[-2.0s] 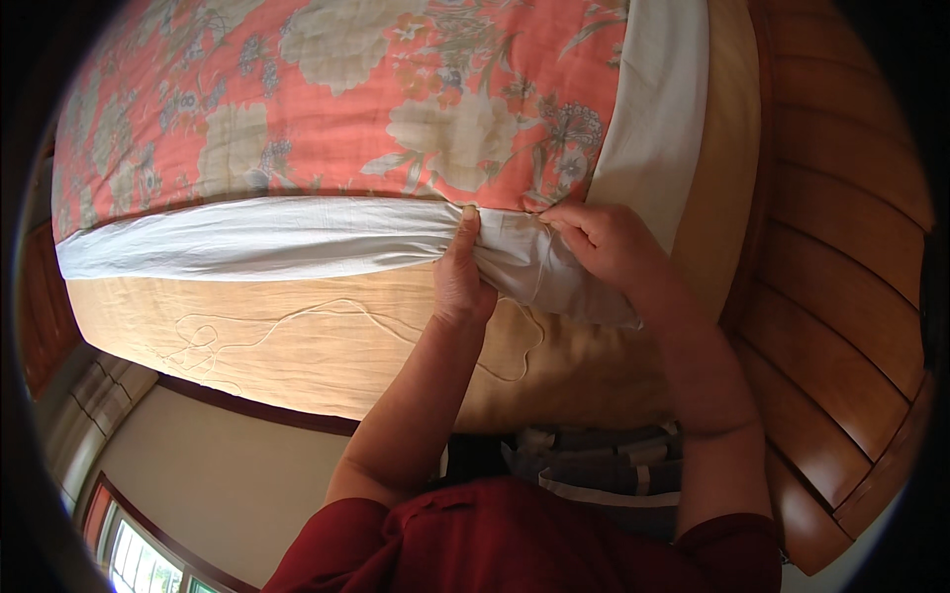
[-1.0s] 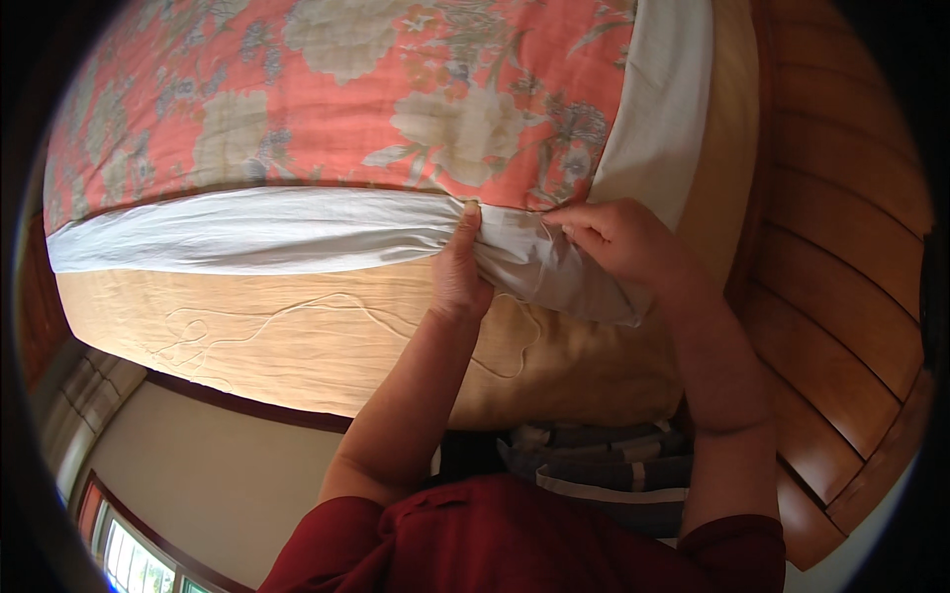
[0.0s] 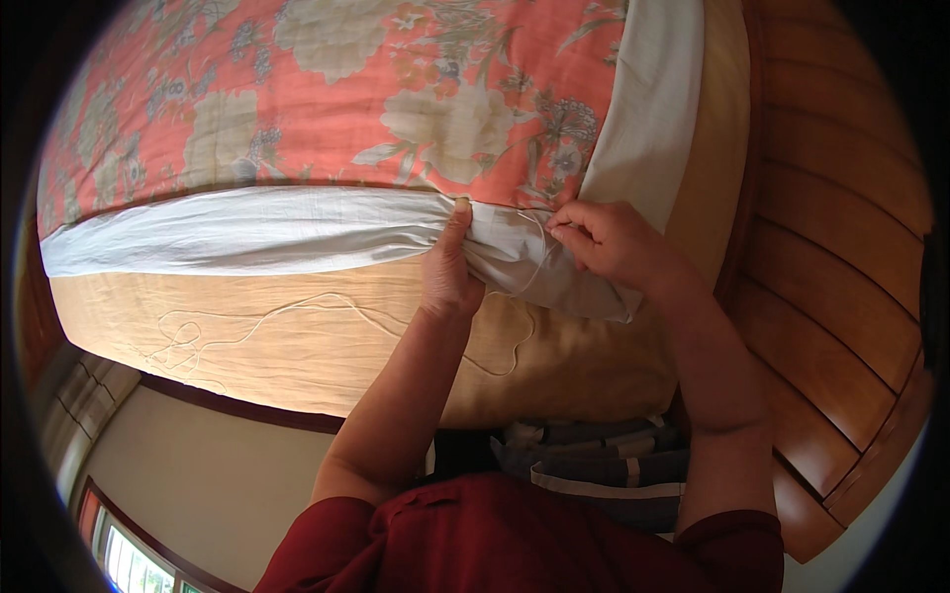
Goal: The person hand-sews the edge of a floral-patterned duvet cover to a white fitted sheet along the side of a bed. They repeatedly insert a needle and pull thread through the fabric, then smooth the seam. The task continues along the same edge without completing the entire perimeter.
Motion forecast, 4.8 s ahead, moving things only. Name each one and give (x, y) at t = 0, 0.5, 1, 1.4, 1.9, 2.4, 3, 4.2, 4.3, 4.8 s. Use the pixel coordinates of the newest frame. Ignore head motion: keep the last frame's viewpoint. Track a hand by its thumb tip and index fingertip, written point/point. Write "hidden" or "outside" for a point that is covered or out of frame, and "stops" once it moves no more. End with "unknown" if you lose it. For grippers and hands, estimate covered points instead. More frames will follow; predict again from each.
sewing needle: (546, 225) (534, 217) (530, 211) (537, 212) (527, 210) (516, 206) (524, 211) (535, 208) stops
right hand: (560, 230)/(557, 228) (560, 230)/(554, 224) (550, 224)/(547, 220) (559, 226)/(560, 223) (551, 222)/(547, 217) (542, 216)/(529, 204) (550, 226)/(545, 217) (558, 213)/(546, 205) (554, 211)/(544, 207) (552, 217)/(542, 212)

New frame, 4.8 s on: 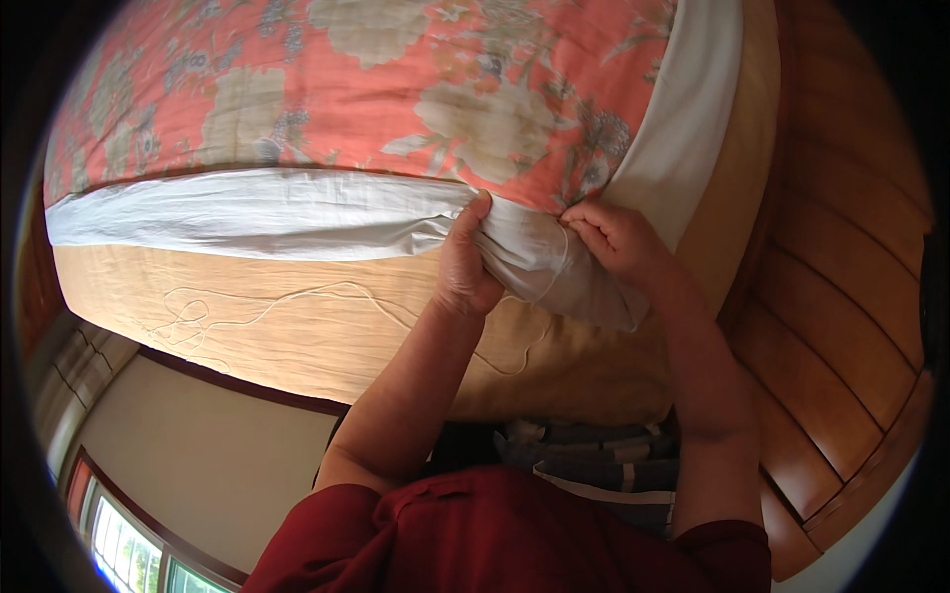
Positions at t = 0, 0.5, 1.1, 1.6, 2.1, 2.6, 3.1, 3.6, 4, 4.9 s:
right hand: (578, 225)/(568, 218) (570, 224)/(561, 219) (567, 220)/(556, 213) (566, 217)/(558, 210) (565, 216)/(558, 209) (563, 217)/(552, 206) (560, 217)/(551, 207) (546, 209)/(540, 200) (549, 206)/(545, 195) (570, 208)/(562, 197)

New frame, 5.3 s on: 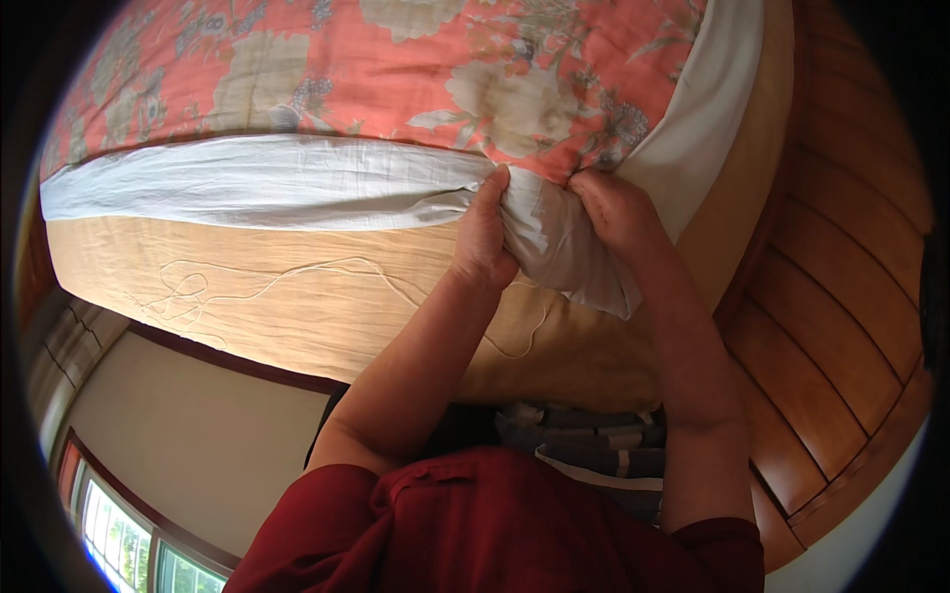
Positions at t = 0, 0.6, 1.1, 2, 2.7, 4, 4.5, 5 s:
coral floral quilt with white sheet border: (425, 82) (425, 81) (425, 81) (428, 78) (409, 57) (364, 37) outside outside
long white thread: (349, 259) (349, 259) (348, 258) (349, 259) (336, 261) hidden hidden (630, 266)
left hand: (501, 170)/(528, 167) (505, 166)/(544, 161) (500, 170)/(528, 165) (509, 171)/(545, 161) (525, 174)/(522, 163) (499, 158)/(508, 165) (490, 246)/(470, 238) (391, 62)/(412, 53)
right hand: (582, 192)/(575, 181) (579, 187)/(571, 177) (572, 186)/(564, 175) (521, 178)/(550, 163) (507, 166)/(516, 162) unknown

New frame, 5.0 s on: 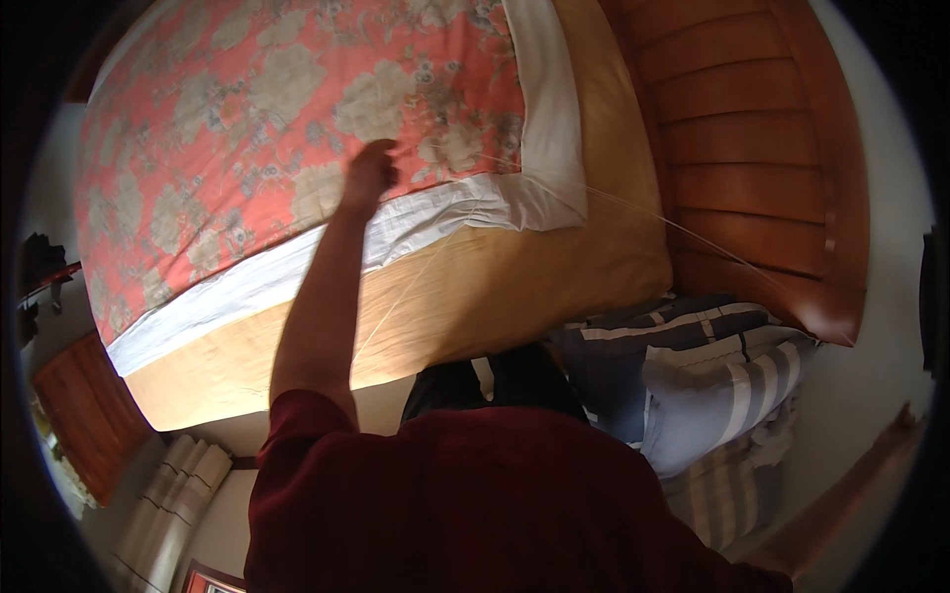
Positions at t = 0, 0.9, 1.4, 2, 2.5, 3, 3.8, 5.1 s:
long white thread: (490, 160) (370, 289) (411, 279) (430, 258) (435, 253) (446, 240) (418, 168) (420, 159)
left hand: (386, 156)/(392, 148) (168, 281)/(168, 250) (440, 192)/(440, 181) (431, 178)/(428, 181) (427, 171)/(424, 173) (421, 170)/(416, 174) (90, 160)/(87, 160) (251, 127)/(251, 128)

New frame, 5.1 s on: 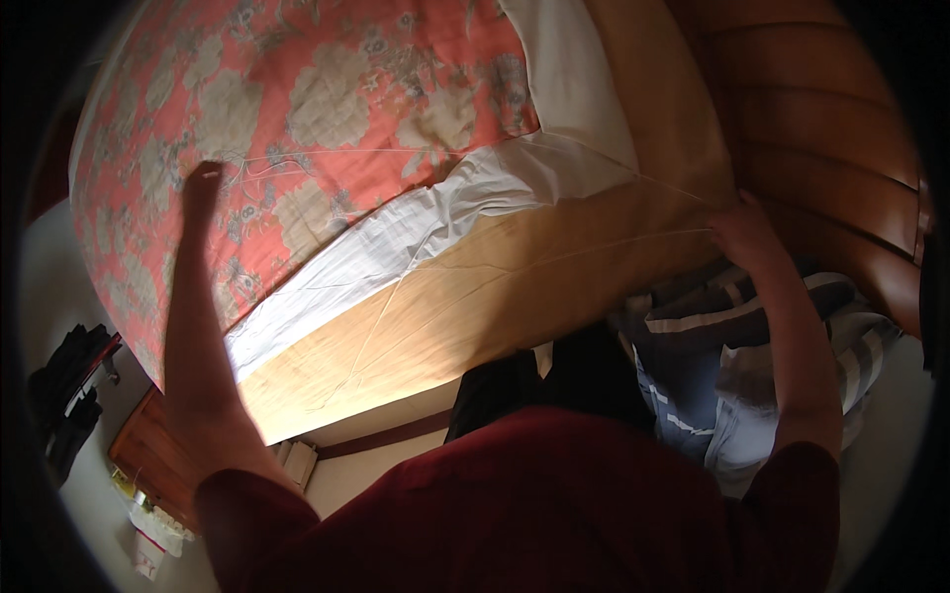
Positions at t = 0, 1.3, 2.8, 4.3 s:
long white thread: (401, 150) (465, 254) (360, 95) (352, 92)
left hand: (212, 171)/(214, 170) (381, 121)/(379, 120) (101, 72)/(98, 73) (445, 128)/(456, 107)
right hand: (712, 226)/(710, 222) (714, 234)/(712, 236) (684, 246)/(682, 248) (678, 245)/(674, 242)

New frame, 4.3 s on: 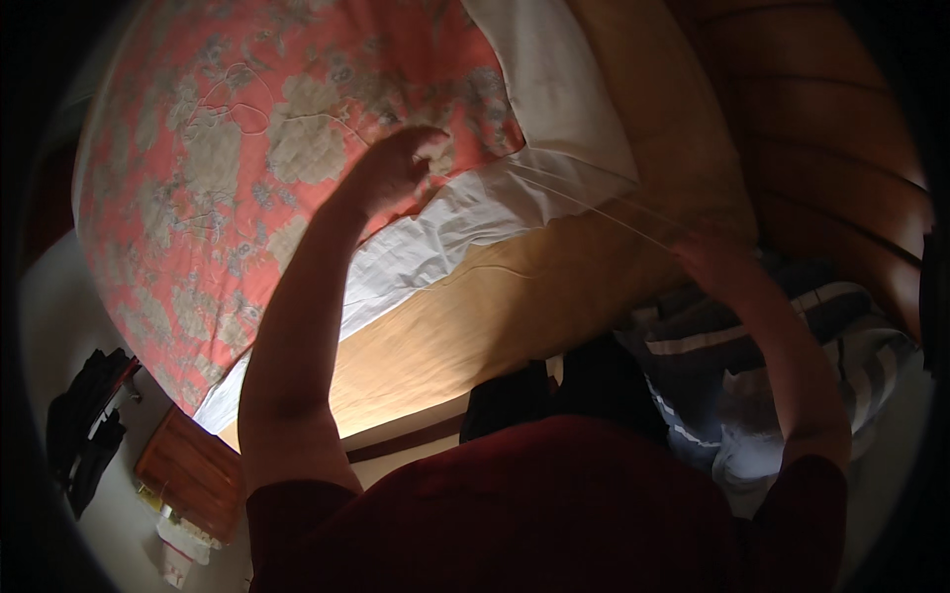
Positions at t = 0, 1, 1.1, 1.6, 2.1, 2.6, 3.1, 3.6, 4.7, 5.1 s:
coral floral quilt with white sheet border: (278, 175) (278, 175) (278, 175) (286, 176) (292, 178) (282, 180) (286, 177) (282, 178) (288, 180) (291, 188)
long white thread: (334, 122) (346, 146) (345, 148) (337, 162) (337, 162) (340, 162) (321, 158) (311, 182) (319, 184) (319, 184)
left hand: (428, 153)/(439, 129) (180, 127)/(177, 127) (172, 133)/(168, 132) (479, 265)/(459, 217) (485, 260)/(462, 208) (440, 177)/(444, 166) (359, 192)/(354, 195) (302, 202)/(300, 207) (567, 224)/(541, 174) (521, 218)/(485, 176)
right hand: (683, 260)/(679, 256) (568, 206)/(540, 191) (561, 201)/(534, 185) (604, 140)/(614, 107) (620, 143)/(625, 135) (615, 141)/(623, 132) (614, 143)/(620, 137) (614, 143)/(621, 137) (624, 137)/(632, 128) (557, 193)/(539, 146)

